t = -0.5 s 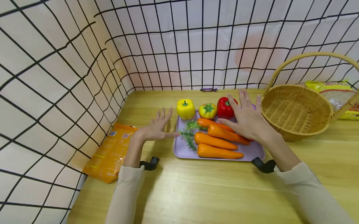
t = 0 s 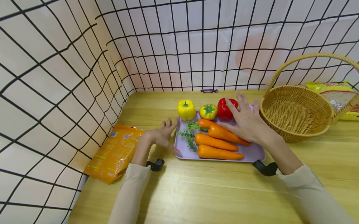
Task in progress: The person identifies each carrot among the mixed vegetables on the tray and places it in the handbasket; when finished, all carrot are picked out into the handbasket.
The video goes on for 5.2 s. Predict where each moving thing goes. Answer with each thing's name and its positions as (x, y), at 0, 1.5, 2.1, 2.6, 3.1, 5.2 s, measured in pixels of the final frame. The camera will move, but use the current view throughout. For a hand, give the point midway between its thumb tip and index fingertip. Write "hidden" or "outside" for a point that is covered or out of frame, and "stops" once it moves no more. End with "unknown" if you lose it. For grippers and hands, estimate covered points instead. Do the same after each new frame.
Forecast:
orange carrot with green top: (227, 135) (224, 133) (219, 130) (242, 110) (286, 103) hidden
right hand: (225, 111) (217, 131) (214, 128) (236, 103) (273, 92) unknown

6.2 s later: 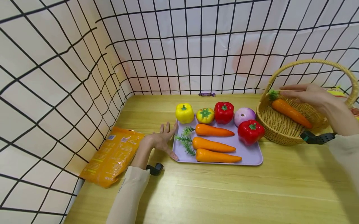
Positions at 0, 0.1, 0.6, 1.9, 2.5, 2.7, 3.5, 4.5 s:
right hand: (280, 90) (279, 90) (247, 100) (208, 128) (207, 128) (207, 129) (207, 130) (211, 123)

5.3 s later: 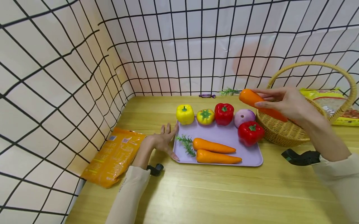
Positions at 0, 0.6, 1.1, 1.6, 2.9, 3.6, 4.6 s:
dark orange carrot with green top: (261, 105) (289, 110) (297, 110) (293, 108) hidden (282, 121) hidden
right hand: (255, 98) (279, 99) (290, 101) (288, 97) unknown

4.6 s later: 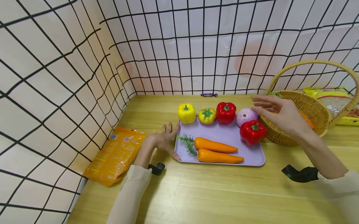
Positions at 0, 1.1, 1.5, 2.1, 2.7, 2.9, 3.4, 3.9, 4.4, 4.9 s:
orange carrot with green top: (215, 146) (213, 145) (213, 144) (214, 141) (221, 130) (229, 126) (278, 111) (296, 115) (293, 118) (283, 121)
right hand: (255, 105) (205, 140) (205, 142) (207, 138) (216, 127) (224, 122) (270, 103) (286, 104) (283, 104) (273, 112)

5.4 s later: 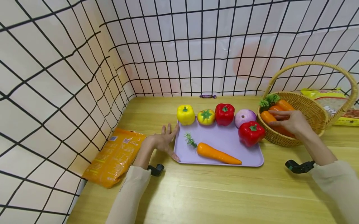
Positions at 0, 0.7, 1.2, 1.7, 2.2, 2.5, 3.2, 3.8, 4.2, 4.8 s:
orange carrot with green top: (218, 154) (218, 154) (218, 154) (218, 154) (218, 154) (218, 154) (215, 154) (227, 137) (264, 115) (287, 115)

